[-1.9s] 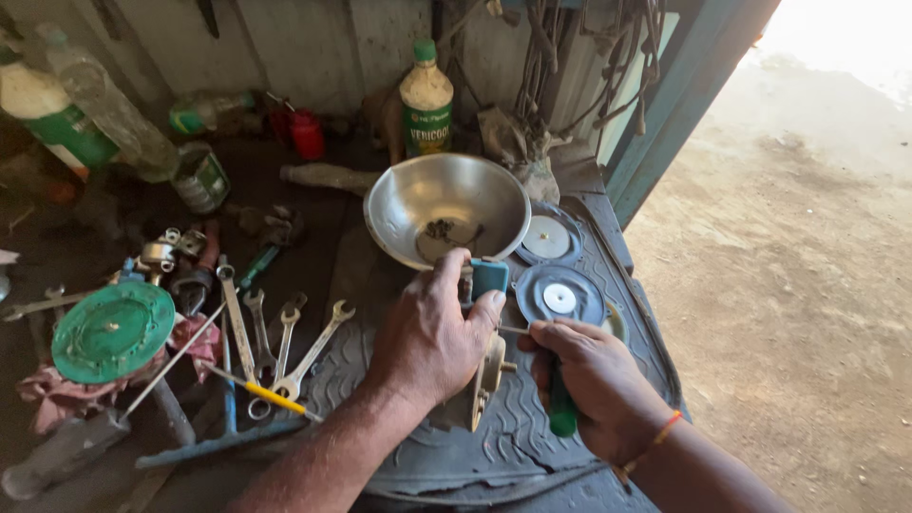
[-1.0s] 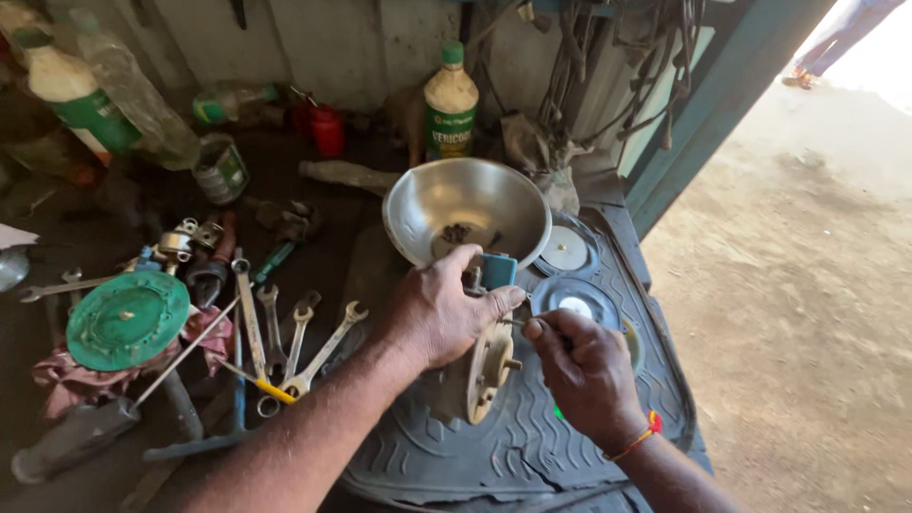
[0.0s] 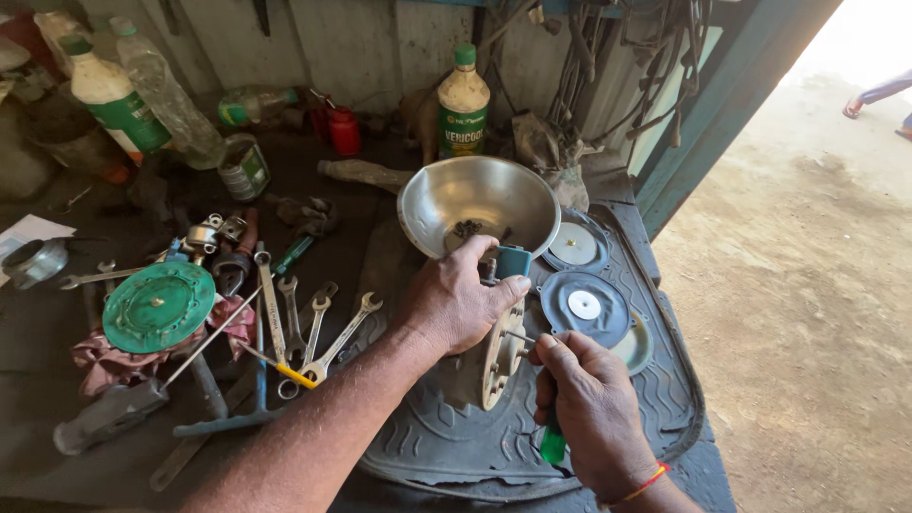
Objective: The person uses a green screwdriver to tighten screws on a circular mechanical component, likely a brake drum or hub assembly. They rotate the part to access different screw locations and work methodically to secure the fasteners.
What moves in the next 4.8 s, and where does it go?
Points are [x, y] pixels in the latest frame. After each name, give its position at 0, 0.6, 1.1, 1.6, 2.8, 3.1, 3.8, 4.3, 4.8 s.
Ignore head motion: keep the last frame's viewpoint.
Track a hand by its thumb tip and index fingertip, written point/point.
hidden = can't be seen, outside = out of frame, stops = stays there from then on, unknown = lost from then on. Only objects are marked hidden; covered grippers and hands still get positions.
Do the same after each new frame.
round metal housing with blue solenoid: [493, 351] [491, 355] [500, 370] [501, 370] [482, 351] [479, 348] [501, 318] [487, 377] [492, 404]
green-handled screwdriver: [553, 416] [570, 416] [577, 434] [575, 440] [549, 356] [547, 363] [572, 330] [573, 403] [555, 371]
left hand: [524, 286]/[493, 242] [529, 283]/[494, 246] [536, 292]/[500, 249] [533, 295]/[498, 252] [522, 285]/[488, 265] [520, 286]/[488, 236] [521, 368]/[448, 279] [495, 415]/[454, 348] [508, 338]/[478, 306]
right hand: [546, 338]/[532, 363] [546, 335]/[533, 357] [555, 349]/[537, 369] [550, 355]/[541, 377] [517, 335]/[524, 344] [515, 336]/[522, 336] [547, 313]/[552, 314] [543, 375]/[547, 368] [556, 375]/[559, 367]

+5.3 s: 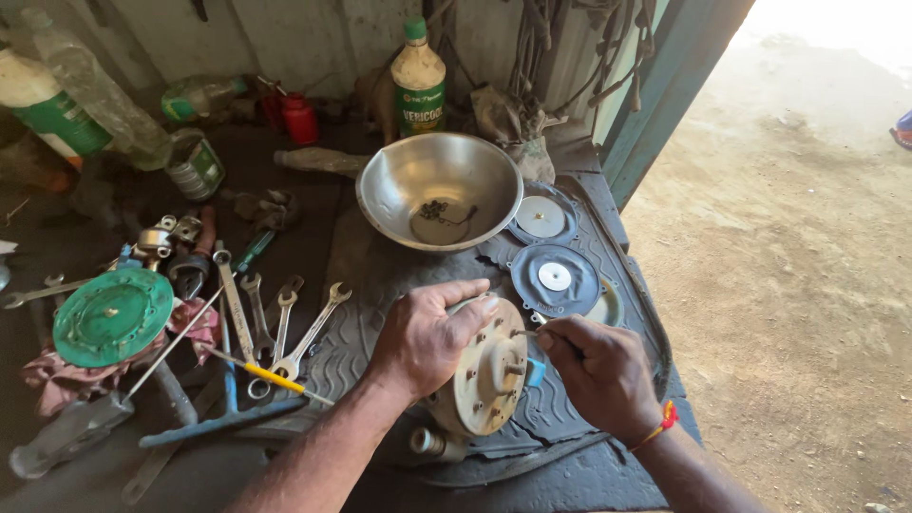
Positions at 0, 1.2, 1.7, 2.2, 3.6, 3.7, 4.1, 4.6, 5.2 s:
round metal housing with blue solenoid: [480, 370] [492, 367] [503, 379] [509, 394] [498, 370] [498, 361] stops
green-handled screwdriver: [564, 345] [571, 359] [587, 407] [584, 417] [582, 344] [587, 338] [580, 377] [588, 333] [595, 342]
left hand: [491, 302]/[482, 284] [508, 295]/[492, 280] [523, 304]/[506, 288] [531, 312]/[509, 289] [526, 304]/[512, 288] [533, 300]/[518, 281] stops
right hand: [543, 335]/[545, 333] [547, 317]/[544, 328] [561, 325]/[547, 341] [563, 331]/[553, 349] [555, 321]/[560, 320] [558, 326]/[563, 312] [565, 327]/[562, 324] [560, 305]/[565, 331] [642, 293]/[586, 295]

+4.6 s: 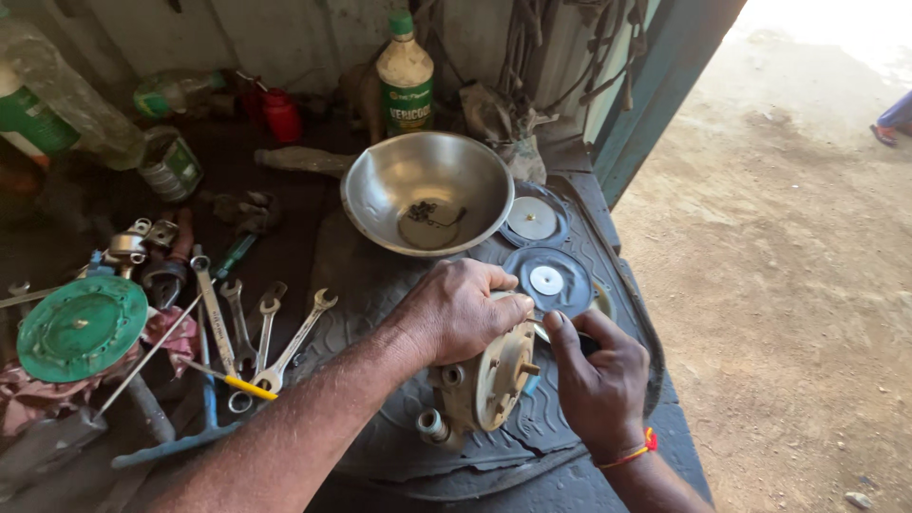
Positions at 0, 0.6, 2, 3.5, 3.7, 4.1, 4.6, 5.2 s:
round metal housing with blue solenoid: [492, 372] [487, 376] [490, 369] [487, 364] [498, 381] [502, 388] [504, 383] [508, 383]
green-handled screwdriver: [584, 343] [590, 352] [588, 252] [620, 350] [630, 351] [651, 291] [628, 303] [634, 307]
left hand: [528, 309]/[511, 286] [530, 313]/[514, 286] [527, 294]/[511, 314] [514, 292]/[511, 299] [535, 313]/[524, 298] [541, 320]/[528, 307] [544, 317]/[529, 305] [546, 306]/[539, 308]
right hand: [555, 314]/[560, 341] [640, 303]/[581, 303] [545, 248]/[570, 185] [669, 299]/[619, 289] [678, 328]/[635, 316] [675, 284]/[689, 246] [637, 293]/[644, 255] [579, 343]/[605, 284]

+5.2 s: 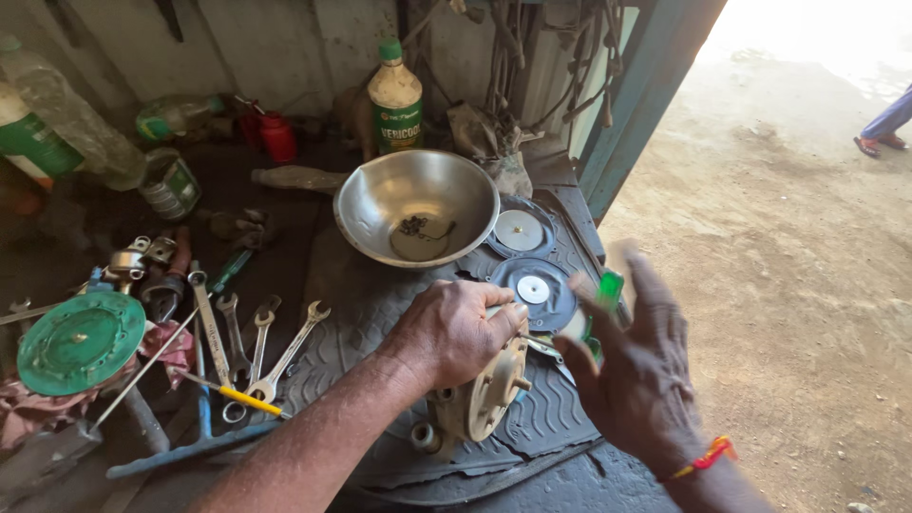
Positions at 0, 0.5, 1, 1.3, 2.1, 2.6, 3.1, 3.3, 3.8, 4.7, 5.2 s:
round metal housing with blue solenoid: [487, 385] [478, 376] [482, 374] [481, 373] [482, 377] [480, 371] [474, 367] [475, 367] [480, 362] [471, 353] [473, 342]
green-handled screwdriver: [603, 308] [578, 307] [562, 410] [554, 415] [554, 422] [554, 391] [557, 381] [556, 382] [555, 377] [526, 312] [611, 301]
left hand: [521, 309]/[517, 313] [509, 300]/[503, 298] [519, 295]/[511, 310] [514, 294]/[508, 310] [515, 293]/[506, 309] [517, 307]/[498, 293] [506, 307]/[491, 309] [506, 304]/[492, 311] [509, 301]/[492, 306] [507, 300]/[508, 297] [502, 278]/[497, 291]
right hand: [554, 344]/[575, 286] [579, 326]/[577, 309] [547, 338]/[535, 358] [538, 337]/[524, 360] [533, 330]/[526, 350] [557, 291]/[542, 297] [557, 312]/[542, 299] [553, 343]/[547, 302] [553, 294]/[539, 330] [543, 320]/[520, 300] [584, 286]/[591, 292]

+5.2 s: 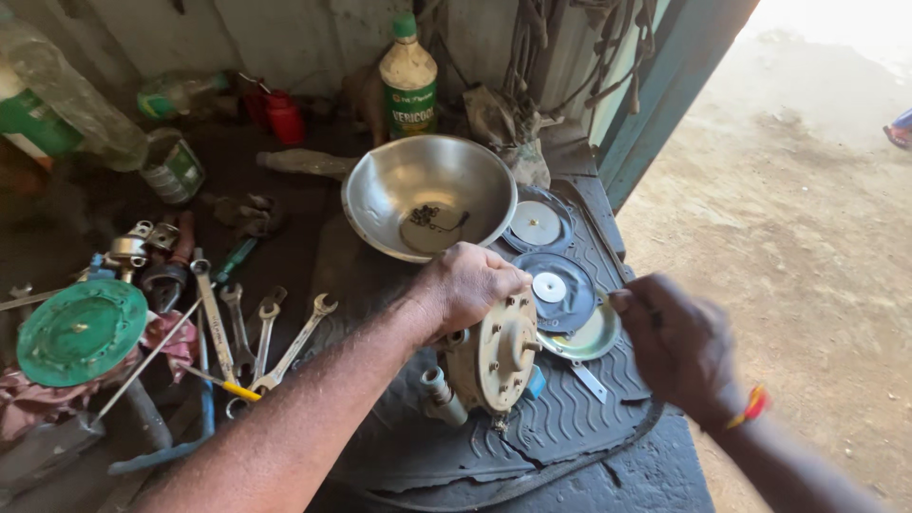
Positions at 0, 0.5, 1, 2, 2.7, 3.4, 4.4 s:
round metal housing with blue solenoid: [494, 348] [499, 355] [502, 354] [507, 364] [504, 364] [504, 343] [484, 358]
green-handled screwdriver: [644, 311] [570, 411] [575, 425] [584, 436] [582, 370] [591, 341] [572, 341]
left hand: [527, 282]/[520, 294] [531, 281]/[514, 294] [531, 282]/[514, 293] [536, 291]/[524, 304] [536, 297]/[526, 308] [491, 319]/[468, 278] [495, 277]/[478, 286]
right hand: [615, 294]/[621, 300] [556, 326]/[552, 355] [550, 335]/[546, 360] [550, 346]/[548, 369] [543, 341]/[560, 367] [558, 308]/[561, 327] [579, 342]/[583, 348]

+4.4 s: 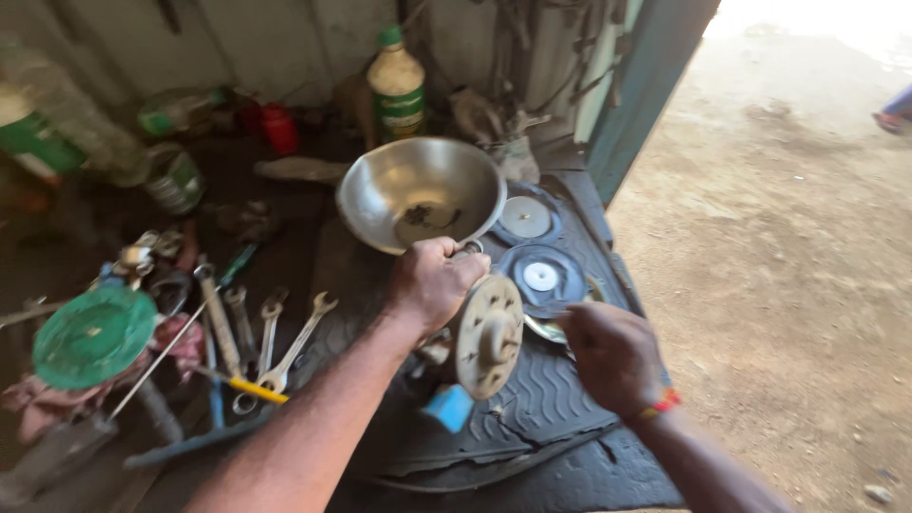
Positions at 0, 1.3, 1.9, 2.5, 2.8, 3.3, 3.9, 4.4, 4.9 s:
round metal housing with blue solenoid: [476, 338] [503, 341] [507, 369] [499, 344] [495, 346] [495, 331] [499, 334] [503, 351] [496, 341]
green-handled screwdriver: [559, 316] [567, 384] [591, 395] [574, 326] [548, 320] [565, 384] [557, 397] [568, 414] [531, 323]
left hand: [482, 260]/[468, 270] [519, 264]/[499, 274] [526, 278]/[501, 282] [513, 265]/[494, 277] [518, 274]/[494, 280] [505, 257]/[486, 269] [509, 256]/[489, 268] [523, 265]/[505, 270] [514, 266]/[496, 281]
right hand: [565, 317]/[569, 323] [558, 306]/[547, 325] [566, 320]/[559, 341] [545, 304]/[556, 326] [549, 325]/[561, 324] [554, 309]/[545, 336] [542, 317]/[536, 346] [550, 319]/[538, 347] [529, 321]/[555, 329]

